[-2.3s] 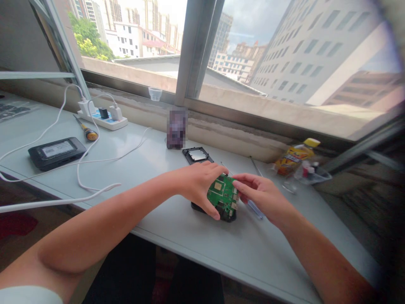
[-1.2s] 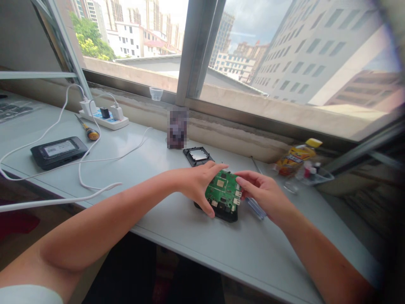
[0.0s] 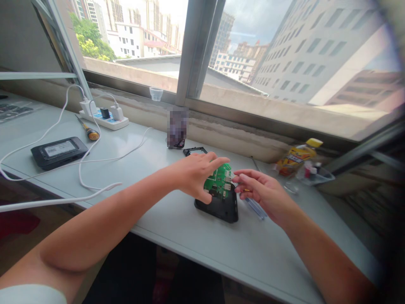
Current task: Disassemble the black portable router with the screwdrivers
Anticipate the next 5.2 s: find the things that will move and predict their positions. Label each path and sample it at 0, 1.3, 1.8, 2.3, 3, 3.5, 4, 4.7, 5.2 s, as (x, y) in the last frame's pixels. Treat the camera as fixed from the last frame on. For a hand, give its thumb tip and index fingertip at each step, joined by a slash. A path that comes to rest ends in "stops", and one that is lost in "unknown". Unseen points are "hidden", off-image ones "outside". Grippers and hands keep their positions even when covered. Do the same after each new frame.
green circuit board: (217, 180) (155, 152) (155, 151) stops
black router tray-shaped shell: (216, 205) (216, 198) (204, 203) (205, 206) (207, 210) (164, 192) (153, 181) (154, 173) (149, 169)
left hand: (210, 195)/(229, 161) (152, 162)/(164, 140) (159, 154)/(164, 142) (200, 183)/(197, 181) (203, 182)/(211, 185) (172, 174)/(180, 182) (169, 166)/(178, 169) (170, 168)/(184, 166) (199, 164)/(199, 154)
right hand: (237, 175)/(233, 174) (228, 189)/(226, 181) (222, 196)/(219, 187) (221, 193)/(220, 190) (223, 193)/(216, 193) (222, 200)/(214, 197) stops

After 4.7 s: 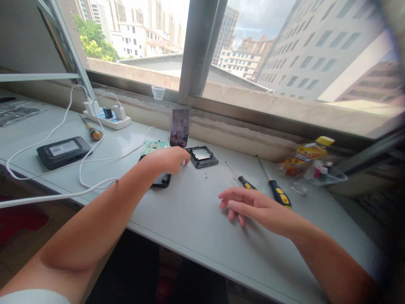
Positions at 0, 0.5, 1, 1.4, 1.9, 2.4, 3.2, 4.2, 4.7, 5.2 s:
tiny metal screw: (206, 178) (206, 178) (206, 178) (207, 178) (210, 178) (223, 188) stops
tiny metal screw: (206, 174) (206, 174) (206, 174) (206, 174) (206, 174) (206, 174) (209, 178) (220, 184) (218, 183) (222, 186)
left hand: (172, 168)/(186, 166) (201, 163)/(202, 153) (206, 171)/(208, 169) (207, 177)/(207, 179) (208, 175)/(210, 180) (210, 172)/(215, 171) (205, 175)/(212, 180) (217, 182)/(224, 187) (217, 184)/(220, 186) (220, 184)/(226, 188)
right hand: (228, 203)/(219, 200) (227, 201)/(218, 199) (225, 195)/(220, 194) (225, 195)/(219, 196) (226, 196)/(220, 196) (225, 195)/(220, 195) (225, 196)/(220, 195) (226, 194)/(222, 192) (230, 189)/(227, 186) (229, 189)/(225, 188)

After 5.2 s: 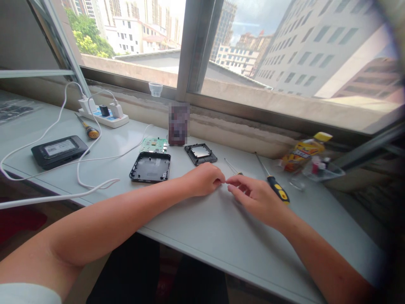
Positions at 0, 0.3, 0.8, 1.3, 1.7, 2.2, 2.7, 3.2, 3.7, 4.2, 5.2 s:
black router cover with silver plate: (201, 154) (201, 154) (201, 154) (201, 153) (200, 159) (200, 165) (200, 166) (198, 175) (199, 177) (201, 181) (202, 187)
small black and yellow screwdriver: (239, 175) (239, 175) (239, 175) (239, 175) (239, 175) (239, 175) (239, 175) (239, 175) (239, 175) (244, 177) (259, 168)
left hand: (219, 181)/(225, 185) (222, 182)/(228, 186) (216, 176)/(223, 177) (201, 165)/(205, 163) (196, 170)/(208, 166) (197, 169)/(196, 168) (188, 172)/(194, 171) (204, 182)/(202, 165) (198, 178)/(202, 169) (200, 185)/(205, 172) (201, 193)/(209, 177)
right hand: (228, 186)/(224, 185) (232, 183)/(228, 185) (233, 183)/(229, 185) (232, 185)/(230, 186) (232, 185)/(229, 187) (232, 186)/(229, 188) (234, 183)/(231, 184) (244, 177)/(241, 176) (248, 177)/(247, 175) (249, 180)/(246, 178) (273, 156)/(274, 155)

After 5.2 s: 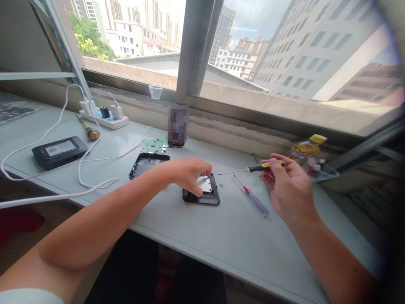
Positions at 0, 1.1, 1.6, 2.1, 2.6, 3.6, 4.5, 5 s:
black router cover with silver plate: (201, 187) (201, 188) (202, 190) (202, 192) (203, 194) (214, 221) stops
small black and yellow screwdriver: (254, 169) (252, 172) (248, 171) (246, 171) (246, 171) (252, 184) stops
left hand: (200, 193)/(207, 178) (201, 192)/(206, 179) (201, 194)/(206, 181) (201, 196)/(208, 182) (203, 199)/(210, 184) (214, 225)/(224, 210) (248, 209)/(234, 211) (237, 182)/(233, 184)
right hand: (269, 157)/(270, 156) (261, 160)/(258, 158) (260, 160)/(254, 159) (259, 161)/(251, 159) (258, 162)/(251, 159) (266, 175)/(251, 165) (265, 182)/(251, 172) (275, 174)/(262, 169)

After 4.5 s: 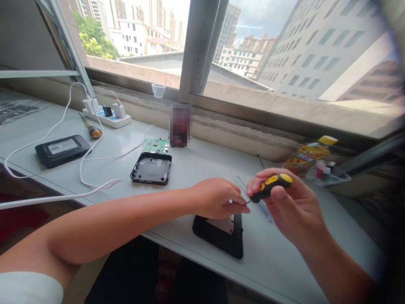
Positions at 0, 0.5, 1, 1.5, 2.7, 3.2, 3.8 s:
left hand: (253, 214)/(238, 214) (242, 185)/(238, 186) (180, 147)/(174, 128) (178, 149)/(175, 132) unknown
right hand: (273, 186)/(258, 175) (284, 178)/(270, 172) (285, 177)/(271, 172) (284, 176)/(271, 170) (284, 174)/(270, 169) (284, 176)/(268, 163) (280, 178)/(269, 167)

